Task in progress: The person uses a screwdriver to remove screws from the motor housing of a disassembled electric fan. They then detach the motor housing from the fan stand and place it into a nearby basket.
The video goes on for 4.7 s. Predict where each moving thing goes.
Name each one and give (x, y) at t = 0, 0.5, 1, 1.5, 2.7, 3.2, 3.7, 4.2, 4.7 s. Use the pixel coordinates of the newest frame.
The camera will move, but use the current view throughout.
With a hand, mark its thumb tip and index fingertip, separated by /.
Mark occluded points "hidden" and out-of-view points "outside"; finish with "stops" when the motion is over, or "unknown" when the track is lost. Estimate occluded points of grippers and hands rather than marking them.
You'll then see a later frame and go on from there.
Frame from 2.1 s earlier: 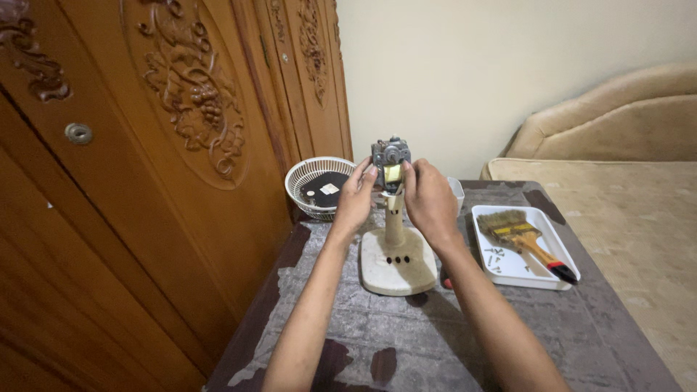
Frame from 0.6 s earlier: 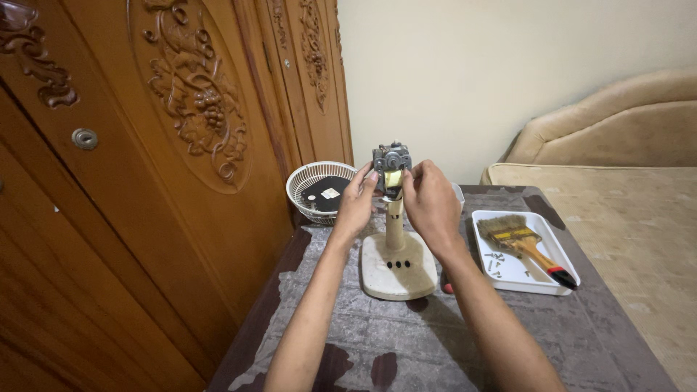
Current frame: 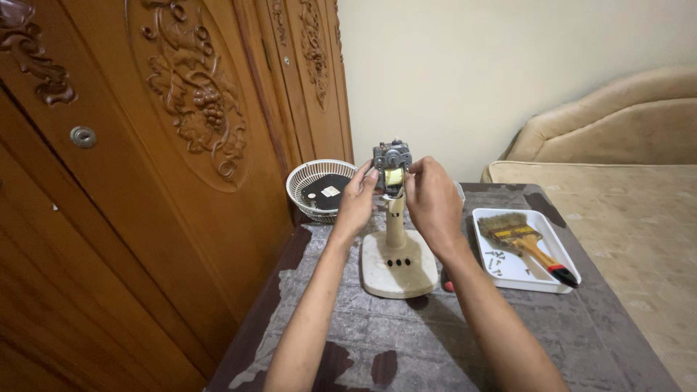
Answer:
long metal screw: (406, 170) (407, 170) (408, 169) (408, 170) (493, 229) hidden hidden hidden hidden
right hand: (410, 174)/(416, 171) (405, 168)/(416, 178) (407, 173)/(413, 174) (411, 177)/(410, 171) (503, 227)/(502, 223) (492, 243)/(493, 241) (490, 254)/(493, 253) (486, 249)/(490, 249) (396, 204)/(409, 162)

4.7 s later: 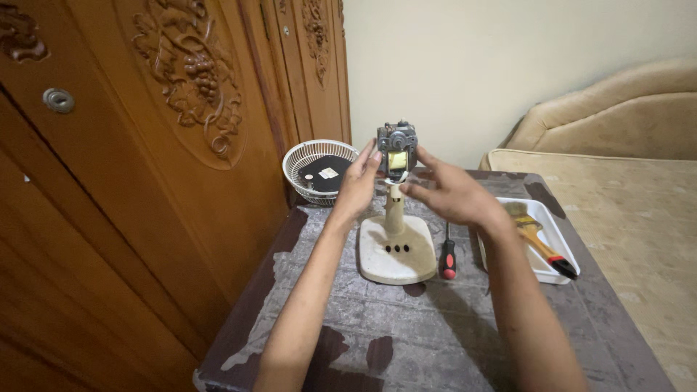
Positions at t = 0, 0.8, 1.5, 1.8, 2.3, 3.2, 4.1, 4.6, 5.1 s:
long metal screw: hidden hidden hidden (391, 160) (393, 161) (395, 161) (397, 161) (398, 161) (438, 144)
left hand: (379, 155)/(376, 138) (384, 159)/(375, 149) (385, 163)/(370, 154) (385, 162)/(371, 153) (384, 161)/(371, 152) (385, 162)/(369, 152) (385, 162)/(371, 152) (384, 165)/(367, 152) (383, 162)/(360, 139)
right hand: (399, 186)/(414, 142) (396, 183)/(408, 146) (403, 168)/(410, 167) (391, 168)/(396, 156) (395, 166)/(397, 157) (401, 166)/(402, 160) (402, 165)/(403, 161) (402, 166)/(405, 162) (450, 152)/(450, 149)

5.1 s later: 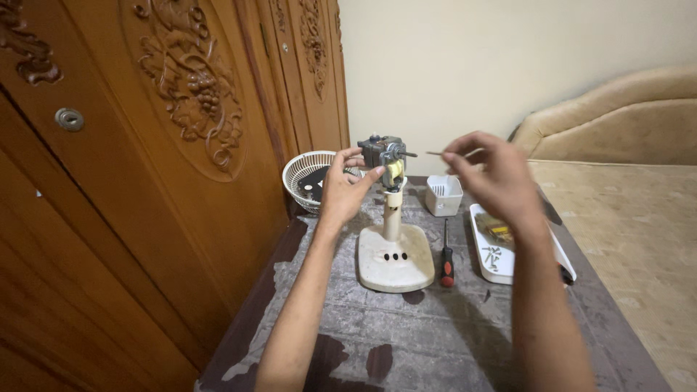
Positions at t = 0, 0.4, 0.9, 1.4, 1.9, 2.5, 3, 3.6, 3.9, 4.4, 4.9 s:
long metal screw: (435, 154) (487, 165) hidden hidden hidden hidden hidden hidden hidden hidden hidden
left hand: (382, 171)/(359, 149) (382, 173)/(370, 141) (381, 174)/(370, 141) (382, 175)/(371, 142) (381, 173)/(370, 140) (380, 174)/(369, 142) (384, 172)/(369, 144) (385, 174)/(369, 146) stops
right hand: (447, 161)/(446, 158) (490, 172)/(494, 174) (498, 230)/(498, 232) (493, 245)/(495, 245) (494, 214)/(502, 215) (472, 165)/(476, 163) (409, 164)/(412, 157) (396, 169)/(398, 157) stops

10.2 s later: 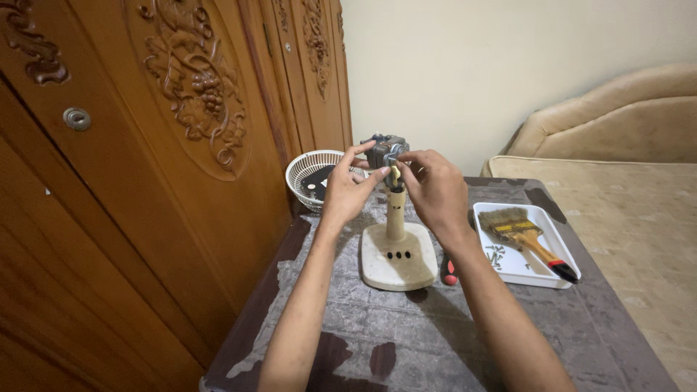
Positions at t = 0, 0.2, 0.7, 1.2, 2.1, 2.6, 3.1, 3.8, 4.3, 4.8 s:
long metal screw: (395, 160) (396, 160) (396, 161) (409, 178) hidden hidden hidden hidden hidden hidden
left hand: (387, 173)/(371, 141) (386, 172)/(370, 142) (385, 173)/(371, 141) (382, 170)/(368, 137) (382, 165)/(371, 135) (381, 167)/(370, 136) (383, 167)/(370, 136) (389, 175)/(370, 150) (375, 167)/(372, 151) (378, 171)/(352, 138)
right hand: (400, 166)/(401, 160) (399, 167)/(402, 158) (400, 166)/(401, 160) (416, 188)/(414, 181) (495, 222)/(494, 223) (496, 236)/(494, 238) (479, 198)/(476, 197) (389, 192)/(416, 133) (384, 185)/(407, 139) (381, 182)/(411, 130)

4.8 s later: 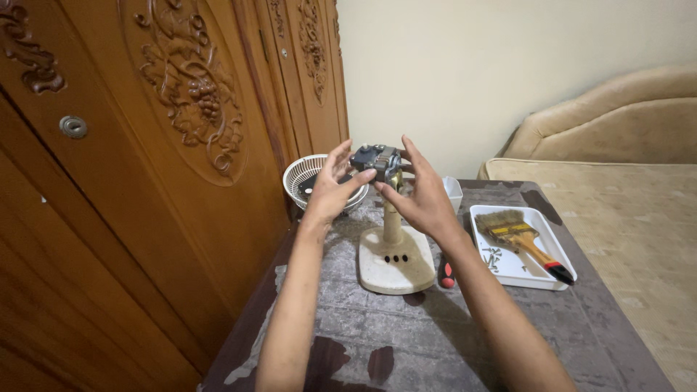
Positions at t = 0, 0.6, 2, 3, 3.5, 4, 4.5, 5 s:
dark gray rear motor housing: (365, 158) (364, 162) (353, 159) (347, 161) (344, 170) (330, 217) (332, 228) (333, 235)
left hand: (374, 175)/(348, 143) (378, 185)/(363, 145) (360, 177)/(346, 144) (354, 176)/(339, 148) (354, 193)/(337, 154) (332, 241)/(335, 206) (329, 254)/(332, 217) (330, 259)/(334, 224)
right hand: (378, 186)/(407, 134) (379, 194)/(395, 146) stops

